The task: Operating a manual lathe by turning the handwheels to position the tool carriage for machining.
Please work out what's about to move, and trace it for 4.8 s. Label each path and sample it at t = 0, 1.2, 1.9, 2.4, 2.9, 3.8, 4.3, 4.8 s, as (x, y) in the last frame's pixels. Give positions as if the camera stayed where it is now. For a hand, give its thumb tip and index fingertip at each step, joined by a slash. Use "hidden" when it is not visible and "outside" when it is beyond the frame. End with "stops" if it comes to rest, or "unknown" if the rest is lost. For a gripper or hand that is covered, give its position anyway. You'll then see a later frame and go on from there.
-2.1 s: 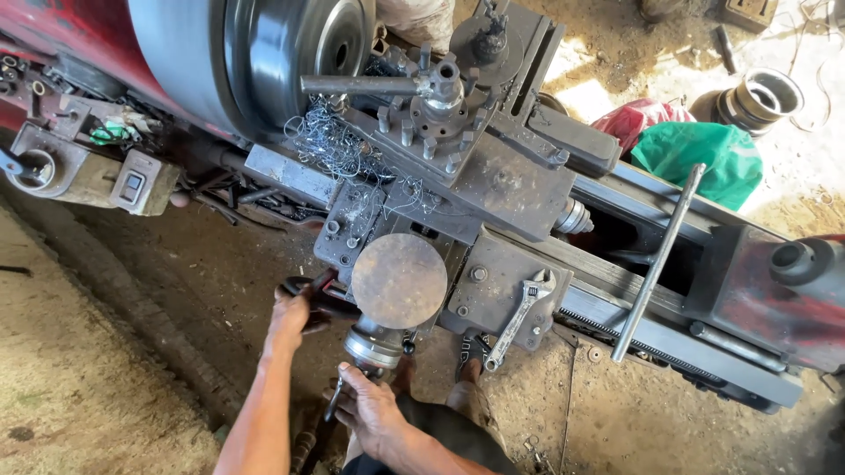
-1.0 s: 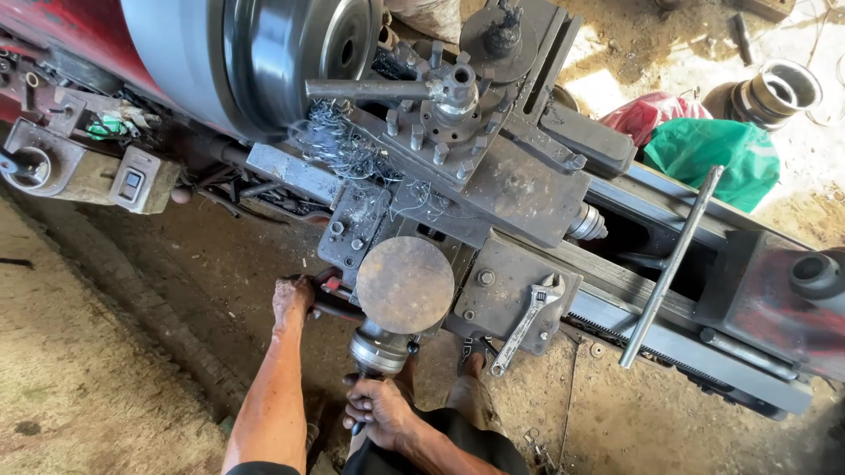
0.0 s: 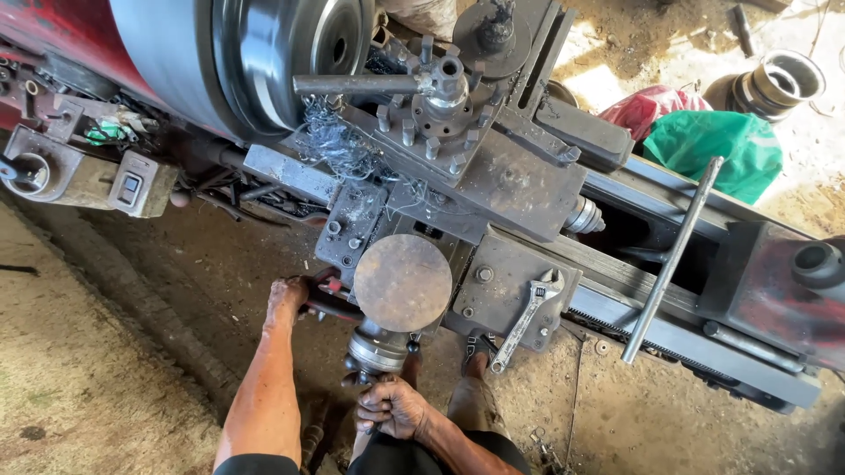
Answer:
silver cross-slide handwheel with dial and crank: (372, 360) (373, 363) (381, 370) (367, 361) (381, 346) (374, 359) (375, 367) (373, 360)
left hand: (302, 294)/(310, 285) (369, 384)/(370, 373) (383, 393)/(369, 392) (387, 372)/(371, 340) (391, 375)/(365, 362) (381, 379)/(349, 374) (382, 387)/(366, 384) (388, 386)/(352, 368)
right hand: (364, 400)/(390, 402) (379, 400)/(363, 387) (506, 416)/(504, 407) (621, 458)/(620, 467) unknown

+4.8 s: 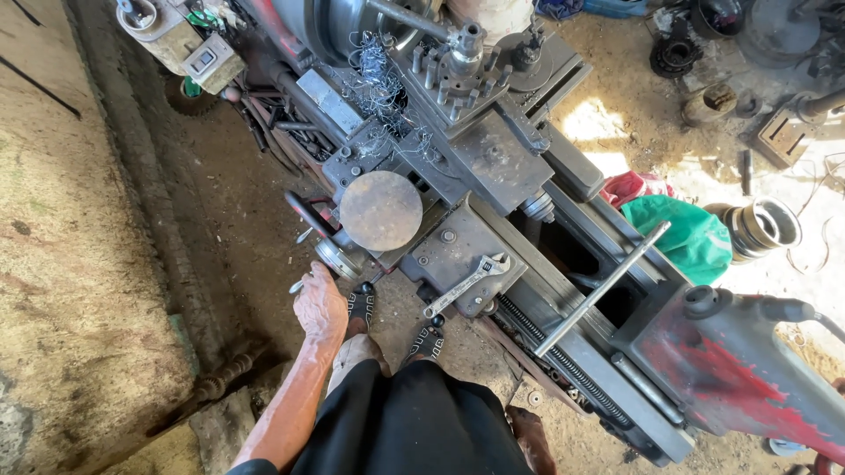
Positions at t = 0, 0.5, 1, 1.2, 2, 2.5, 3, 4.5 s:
left hand: (334, 292)/(312, 261) (332, 292)/(311, 263) (337, 285)/(312, 263) (335, 288)/(312, 263) (318, 278)/(306, 287) (324, 280)/(285, 271) (325, 285)/(289, 285) (330, 284)/(298, 274)
right hand: (507, 405)/(505, 413) (504, 410)/(501, 417) (498, 409)/(495, 417) (494, 411)/(491, 421) (498, 420)/(496, 425) (502, 425)/(500, 429) (508, 422)/(506, 431) (503, 394)/(500, 391)

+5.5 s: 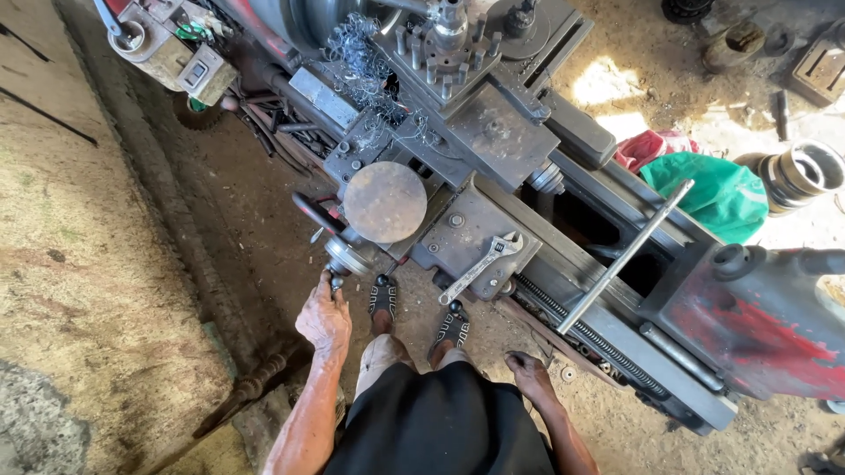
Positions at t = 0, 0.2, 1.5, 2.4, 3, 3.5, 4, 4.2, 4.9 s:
left hand: (338, 289)/(325, 272) (338, 292)/(323, 270) (312, 262)/(301, 272) (343, 290)/(330, 297) (311, 287)/(310, 286) (315, 190)/(299, 192) (319, 204)/(294, 198) (321, 200)/(294, 197) (319, 194)/(294, 196)
right hand: (505, 355)/(503, 353) (489, 348)/(487, 346) (347, 312)/(348, 308) (336, 305)/(337, 303) (321, 278)/(326, 269) (311, 258)/(314, 264) (317, 253)/(331, 265) (313, 251)/(318, 264) (320, 271)/(333, 281)

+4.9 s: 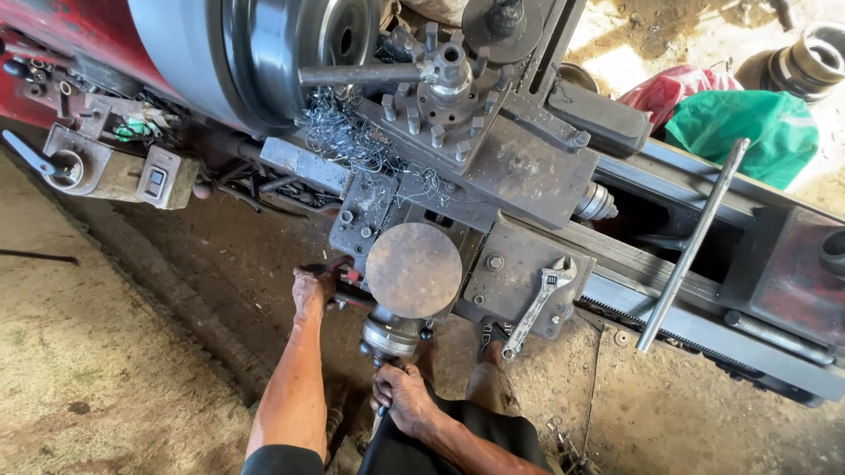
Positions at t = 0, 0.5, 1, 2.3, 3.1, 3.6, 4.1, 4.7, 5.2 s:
left hand: (336, 269)/(309, 277) (335, 270)/(311, 278) (336, 272)/(321, 280) (389, 371)/(382, 362) (378, 366)/(367, 361) (367, 354)/(364, 354) (358, 377)/(363, 362) (377, 366)/(387, 364) (387, 370)/(384, 373)
right hand: (373, 377)/(392, 387) (377, 380)/(401, 388) (384, 382)/(402, 386) (387, 378)/(381, 370) (391, 374)/(421, 368) (374, 355)/(401, 365) (367, 367)/(379, 365) (381, 372)/(371, 361) (503, 391)/(512, 376)

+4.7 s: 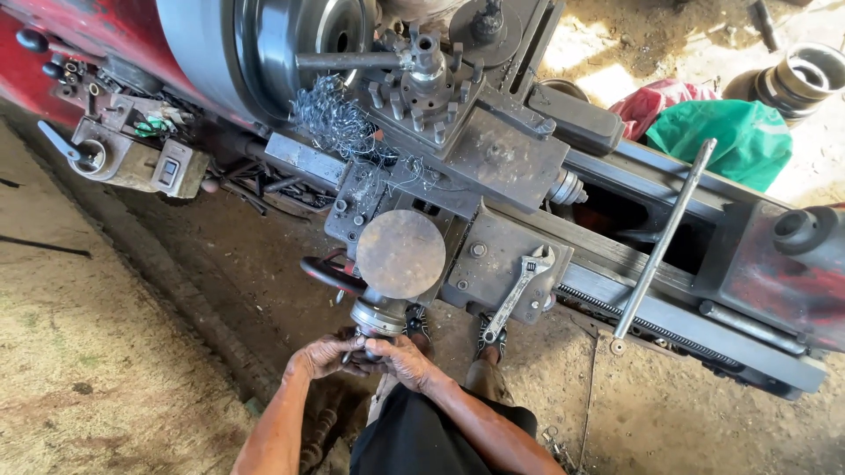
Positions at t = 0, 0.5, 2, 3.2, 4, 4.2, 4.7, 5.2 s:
left hand: (365, 344)/(376, 346) (374, 345)/(371, 351) (386, 348)/(335, 335) (387, 347)/(351, 354) (387, 344)/(368, 346) (389, 345)/(370, 345) (369, 359)/(356, 350) (391, 366)/(395, 370)
right hand: (367, 346)/(359, 338) (486, 374)/(497, 362) (606, 400)/(609, 410) (602, 389)/(605, 398) (600, 385)/(601, 392) (598, 383)/(599, 390) (594, 380)/(592, 386) (551, 370)/(552, 366)

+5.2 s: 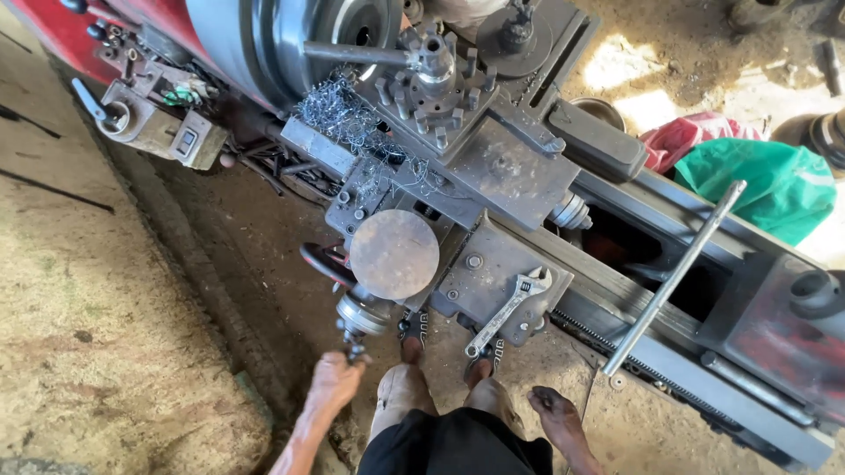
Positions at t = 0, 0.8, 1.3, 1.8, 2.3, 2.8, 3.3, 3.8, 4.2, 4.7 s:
left hand: (364, 361)/(367, 366) (336, 330)/(342, 331) (345, 333)/(349, 336) (344, 377)/(346, 376) (291, 243)/(287, 242) (319, 253)/(318, 247) (316, 240)/(303, 251) (315, 239)/(304, 250) stops
right hand: (528, 393)/(531, 389) (401, 370)/(402, 361) (379, 374)/(385, 365) (352, 351)/(350, 345) (337, 345)/(334, 337) (337, 333)/(343, 338) (336, 332)/(342, 329) (342, 336)/(344, 326) stops

